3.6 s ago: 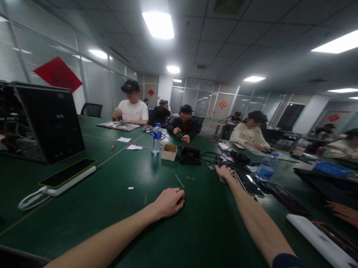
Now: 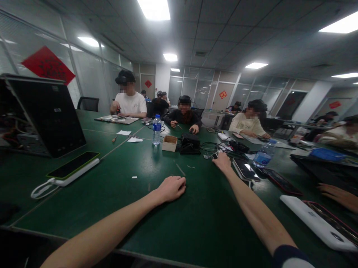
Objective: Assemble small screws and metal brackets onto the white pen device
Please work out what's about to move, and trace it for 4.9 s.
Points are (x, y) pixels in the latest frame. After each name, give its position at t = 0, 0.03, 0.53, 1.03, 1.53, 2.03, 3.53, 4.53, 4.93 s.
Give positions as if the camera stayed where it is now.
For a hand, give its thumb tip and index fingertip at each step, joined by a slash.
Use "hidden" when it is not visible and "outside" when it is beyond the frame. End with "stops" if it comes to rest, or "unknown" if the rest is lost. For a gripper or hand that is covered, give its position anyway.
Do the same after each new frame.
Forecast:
white pen device: (216, 158) (216, 158) (218, 158) (218, 159) (218, 160) (191, 195) stops
left hand: (184, 188)/(183, 189) (184, 187)/(183, 189) (184, 188)/(183, 188) (185, 187)/(183, 188) (185, 188)/(183, 188) (181, 180)/(183, 180) stops

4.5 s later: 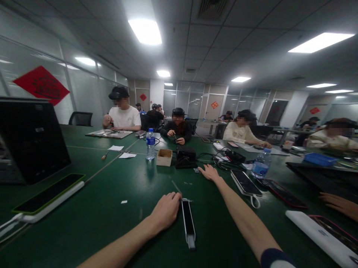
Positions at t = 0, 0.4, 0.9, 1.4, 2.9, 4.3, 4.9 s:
bunch of small metal brackets and screws: (196, 170) (196, 170) (196, 170) (196, 170) (196, 170) (196, 182) (196, 184)
right hand: (199, 167)/(205, 165) (198, 168)/(204, 165) (194, 169)/(197, 166) (196, 170)/(198, 169) (212, 171)/(210, 169) (196, 175)/(196, 172) (197, 186)/(198, 179)

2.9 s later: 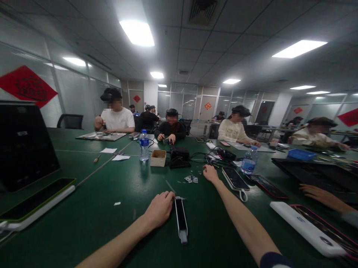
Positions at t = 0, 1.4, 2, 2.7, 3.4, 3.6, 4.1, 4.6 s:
right hand: (205, 170)/(203, 168) (189, 174)/(189, 171) (190, 185)/(191, 178) (200, 184)/(197, 183) (205, 184)/(201, 184) (202, 185)/(200, 185) (194, 191)/(193, 191) (188, 199)/(185, 199)

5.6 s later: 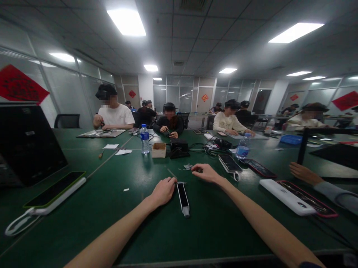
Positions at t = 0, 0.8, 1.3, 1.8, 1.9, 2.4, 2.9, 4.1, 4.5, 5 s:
right hand: (193, 173)/(192, 172) (203, 172)/(204, 173) (196, 171)/(197, 173) (180, 181)/(179, 183) (179, 182)/(179, 184) (180, 183)/(178, 185) (187, 184)/(186, 185) stops

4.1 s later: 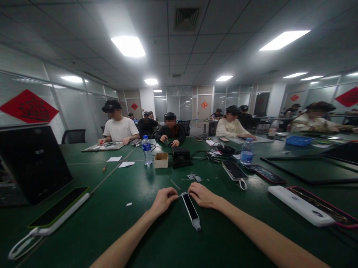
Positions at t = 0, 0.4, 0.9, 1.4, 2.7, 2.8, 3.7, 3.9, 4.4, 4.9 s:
right hand: (191, 193)/(189, 196) (191, 194)/(189, 196) (191, 193)/(189, 195) (191, 194)/(189, 195) (205, 172)/(205, 174) (207, 173)/(208, 175) (202, 177)/(201, 178) (200, 179)/(197, 181) (185, 193)/(182, 195) (184, 193)/(182, 192)

